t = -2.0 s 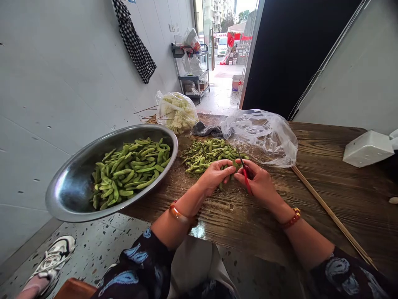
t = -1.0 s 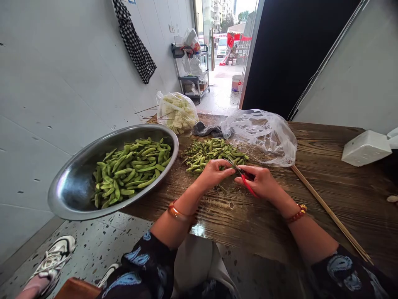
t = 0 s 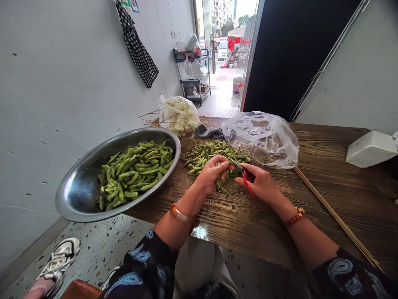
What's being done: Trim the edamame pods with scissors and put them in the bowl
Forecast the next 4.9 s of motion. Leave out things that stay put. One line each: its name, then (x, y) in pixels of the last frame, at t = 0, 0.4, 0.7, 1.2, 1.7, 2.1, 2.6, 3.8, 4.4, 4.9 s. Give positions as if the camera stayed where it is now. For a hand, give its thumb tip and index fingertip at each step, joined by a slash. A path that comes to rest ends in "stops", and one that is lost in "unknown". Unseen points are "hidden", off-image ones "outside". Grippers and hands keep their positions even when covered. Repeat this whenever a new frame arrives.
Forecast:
red-handled scissors: (244, 174) (246, 175) (251, 170) (258, 163) (257, 165) (256, 163) (257, 163) (248, 176) (248, 170) (249, 171)
handful of green edamame pods: (226, 169) (231, 169) (228, 168) (218, 162) (151, 148) hidden hidden hidden hidden hidden
handful of green edamame pods: hidden hidden hidden hidden hidden hidden (218, 147) (235, 167) (225, 157) (233, 163)
left hand: (232, 163)/(227, 163) (237, 166)/(231, 166) (235, 165)/(233, 165) (226, 155)/(221, 164) (161, 145)/(156, 138) (209, 152)/(208, 150) (219, 148)/(221, 147) (242, 169)/(240, 170) (230, 157)/(228, 156) (237, 162)/(234, 162)
right hand: (236, 179)/(237, 167) (237, 175)/(238, 168) (243, 170)/(242, 163) (250, 163)/(250, 159) (250, 164)/(249, 159) (250, 163)/(249, 158) (251, 162)/(250, 157) (240, 179)/(240, 168) (240, 174)/(242, 163) (240, 174)/(242, 162)

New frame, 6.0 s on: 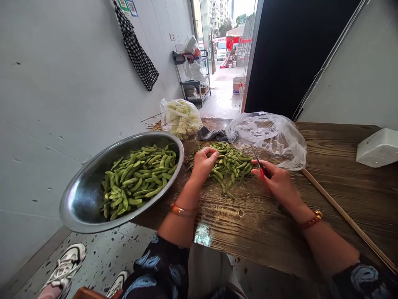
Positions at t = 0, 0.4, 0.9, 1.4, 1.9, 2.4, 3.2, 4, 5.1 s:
red-handled scissors: (261, 170) (260, 172) (260, 172) (258, 173) (252, 178) (253, 177) (253, 175) (255, 173) (256, 175)
handful of green edamame pods: (211, 155) (219, 160) (227, 162) (236, 164) (237, 168) (237, 171) (229, 165) (238, 165) (218, 156)
left hand: (219, 155)/(218, 155) (220, 163)/(225, 160) (228, 153)/(227, 156) (242, 165)/(241, 164) (247, 170)/(244, 172) (247, 171)/(246, 173) (237, 161)/(233, 161) (242, 164)/(236, 166) (221, 158)/(222, 154)
right hand: (253, 171)/(253, 163) (252, 172)/(251, 163) (251, 172)/(251, 164) (249, 174)/(249, 165) (245, 182)/(243, 170) (246, 181)/(244, 173) (245, 179)/(246, 167) (247, 176)/(247, 167) (248, 176)/(248, 166)

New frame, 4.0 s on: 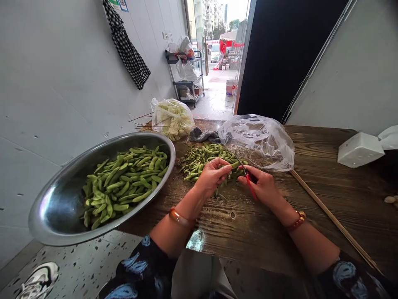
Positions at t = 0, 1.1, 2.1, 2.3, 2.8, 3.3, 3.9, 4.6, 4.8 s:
handful of green edamame pods: (230, 167) (211, 158) (220, 163) (218, 164) (230, 171) (230, 171) (223, 168) (213, 167) (203, 161)
left hand: (234, 166)/(228, 168) (213, 160)/(214, 156) (228, 162)/(229, 158) (231, 163)/(229, 163) (240, 175)/(239, 173) (237, 172)/(235, 173) (232, 165)/(228, 166) (221, 156)/(217, 159) (205, 150)/(203, 154)

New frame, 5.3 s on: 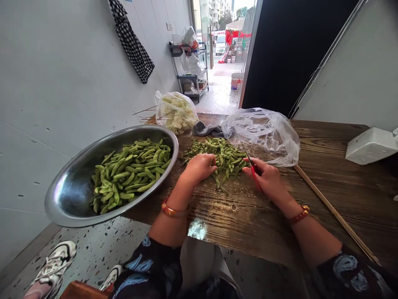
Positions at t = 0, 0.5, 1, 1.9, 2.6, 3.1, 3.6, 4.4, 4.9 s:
red-handled scissors: (252, 169) (252, 170) (252, 171) (247, 174) (246, 175) (248, 171) (249, 170) (255, 167) (255, 167)
handful of green edamame pods: (212, 164) (212, 164) (218, 161) (232, 166) (230, 166) (219, 162) (227, 165) (207, 160) (194, 168)
left hand: (215, 167)/(215, 167) (211, 169)/(214, 169) (220, 166)/(221, 166) (242, 168)/(239, 169) (234, 165)/(233, 166) (228, 155)/(222, 155) (233, 159)/(229, 160) (212, 149)/(208, 151) (202, 171)/(201, 172)
right hand: (244, 169)/(243, 161) (243, 170)/(243, 162) (243, 171)/(243, 162) (239, 176)/(240, 164) (238, 176)/(237, 169) (240, 173)/(241, 161) (240, 173)/(240, 164) (246, 168)/(245, 161) (247, 168)/(245, 161)

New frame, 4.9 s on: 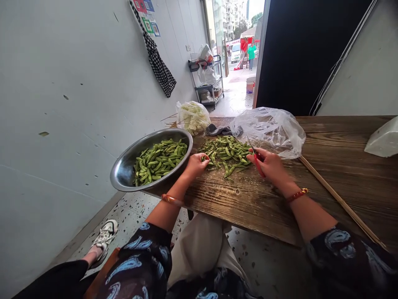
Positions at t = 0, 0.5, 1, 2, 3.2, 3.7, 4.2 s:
red-handled scissors: (256, 157) (255, 158) (250, 159) (251, 156) (248, 161) stops
handful of green edamame pods: (205, 159) (210, 158) (230, 154) (236, 156) (233, 152) (231, 153) (226, 152)
left hand: (211, 162)/(210, 162) (217, 160)/(214, 159) (236, 150)/(235, 150) (243, 160)/(244, 161) (243, 153)/(243, 153) (242, 153)/(241, 155) (234, 147)/(232, 147)
right hand: (247, 157)/(248, 152) (248, 155)/(248, 151) (242, 161)/(243, 153) (244, 161)/(244, 153) (240, 165)/(242, 153) (241, 165)/(242, 155) (242, 162)/(245, 153)

